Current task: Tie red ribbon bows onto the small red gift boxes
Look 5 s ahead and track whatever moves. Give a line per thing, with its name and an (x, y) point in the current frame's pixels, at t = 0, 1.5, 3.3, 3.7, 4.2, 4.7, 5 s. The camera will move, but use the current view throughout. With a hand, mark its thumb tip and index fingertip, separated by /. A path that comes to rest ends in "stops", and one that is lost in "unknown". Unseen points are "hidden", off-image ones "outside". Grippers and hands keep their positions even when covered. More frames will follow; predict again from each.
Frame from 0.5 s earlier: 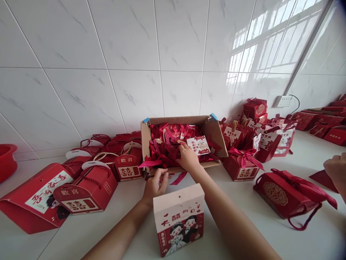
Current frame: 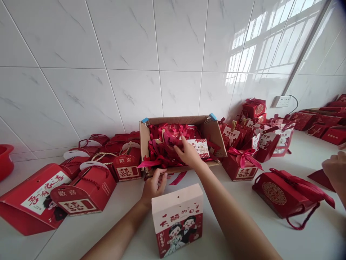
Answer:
tan handle strap with gold stud: hidden (166, 143) (166, 161) (158, 187) (168, 164) (170, 174) (172, 175)
left hand: (167, 175)/(167, 172) (166, 175)/(167, 173) (150, 187)/(148, 160) (161, 188)/(172, 188) (157, 175)/(154, 178) (173, 173)/(175, 180) (167, 167)/(170, 182)
right hand: (175, 147)/(179, 136) (179, 154)/(176, 150) (193, 158)/(179, 156) (187, 187)/(172, 173) (190, 173)/(183, 154) (181, 180)/(160, 169) (180, 181)/(169, 183)

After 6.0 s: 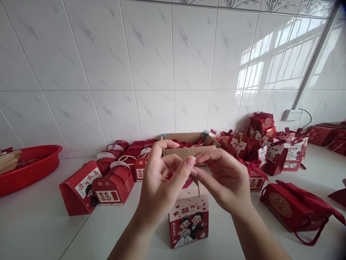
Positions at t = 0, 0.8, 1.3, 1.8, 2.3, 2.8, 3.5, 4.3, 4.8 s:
pink-topped gift box with cartoon couple: (189, 218) (189, 218) (189, 218) (189, 218) (189, 218) (189, 218) (189, 218) (182, 164) (187, 169)
tan handle strap with gold stud: (197, 181) (189, 195) (191, 190) (192, 182) (191, 180) (196, 174) (203, 173) (189, 172) (193, 173)
left hand: (194, 158)/(180, 150) (188, 163)/(199, 159) (190, 171)/(199, 165) (187, 166)/(191, 167) (187, 164)/(188, 167) (189, 161)/(191, 167) (186, 196)/(192, 181) (173, 145)/(160, 136) (183, 149)/(181, 151)
right hand: (193, 173)/(195, 164) (197, 177)/(200, 177) (196, 177)/(201, 178) (194, 174)/(196, 170) (192, 170)/(194, 161) (197, 167)/(200, 162) (211, 159)/(214, 155) (192, 161)/(190, 157) (196, 157)/(190, 154)

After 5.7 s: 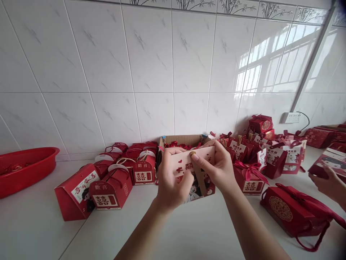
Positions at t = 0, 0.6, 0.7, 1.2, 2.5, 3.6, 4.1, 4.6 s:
pink-topped gift box with cartoon couple: (195, 175) (207, 166) (209, 167) (197, 187) (207, 183) (203, 176) (206, 174) (197, 176)
tan handle strap with gold stud: (200, 176) (184, 159) (184, 160) (178, 204) (188, 209) (196, 219) (191, 205) (179, 163)
left hand: (192, 167)/(186, 155) (183, 164)/(175, 172) (177, 164)/(170, 174) (174, 176)/(171, 166) (197, 196)/(209, 196) (201, 201)/(218, 204) (201, 195)/(198, 187) (193, 170)/(177, 157)
right hand: (193, 157)/(202, 152) (205, 155)/(214, 150) (207, 159)/(216, 153) (209, 206)/(217, 203) (213, 205)/(224, 198) (218, 202)/(236, 205) (214, 193)/(233, 198) (200, 176)/(218, 175)

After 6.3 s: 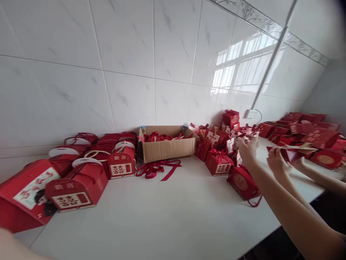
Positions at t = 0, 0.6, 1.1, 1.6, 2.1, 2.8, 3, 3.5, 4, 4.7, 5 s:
red gift box with traditional couple picture: hidden outside outside outside (155, 202) (165, 203) (165, 204) (165, 207) (169, 200) stops

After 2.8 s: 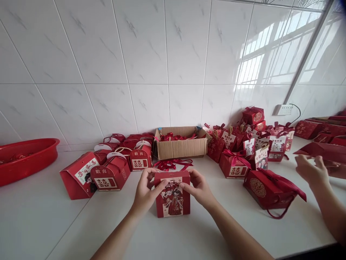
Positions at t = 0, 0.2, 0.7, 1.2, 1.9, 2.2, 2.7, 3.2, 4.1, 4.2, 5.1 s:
white card with red print: hidden hidden hidden hidden (191, 140) (191, 140) (193, 144) (168, 149) (172, 154) stops
left hand: (166, 179)/(158, 173) (164, 181)/(155, 176) (166, 180)/(164, 180) (156, 155)/(163, 159) (173, 162)/(174, 157) (173, 167)/(175, 160) (170, 165)/(175, 160) (169, 164)/(173, 161) stops
right hand: (181, 185)/(183, 178) (181, 185)/(183, 178) (181, 184)/(185, 166) (186, 178)/(189, 182) (197, 172)/(187, 170) (202, 161)/(196, 161) (197, 143)/(199, 140) (169, 154)/(170, 158) (198, 151)/(196, 147) (198, 151)/(196, 148) (200, 146)/(197, 143)

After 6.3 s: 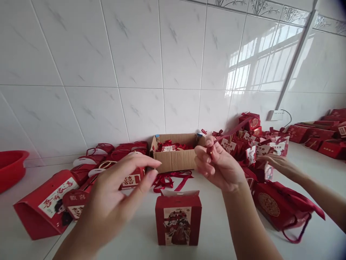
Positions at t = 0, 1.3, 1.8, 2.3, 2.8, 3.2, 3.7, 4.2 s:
red gift box with traditional couple picture: (178, 220) (178, 220) (178, 220) (180, 219) (176, 195) (187, 176) (191, 173) (192, 178)
red handle strap with gold stud: (227, 134) (186, 155) (212, 156) (226, 152) (220, 142) (233, 153) (253, 158) (240, 161)
left hand: (153, 170)/(156, 162) (166, 187)/(170, 193) (165, 185)/(171, 179) (180, 207)/(174, 198) (175, 173)/(165, 161) (189, 180)/(179, 167) (189, 178)/(191, 165) (188, 172)/(188, 169)
right hand: (211, 151)/(210, 147) (177, 182)/(175, 181) (190, 181)/(189, 178) (212, 158)/(212, 157) (195, 145)/(196, 146) (211, 145)/(211, 147) (226, 140)/(227, 142) (222, 141)/(222, 143)

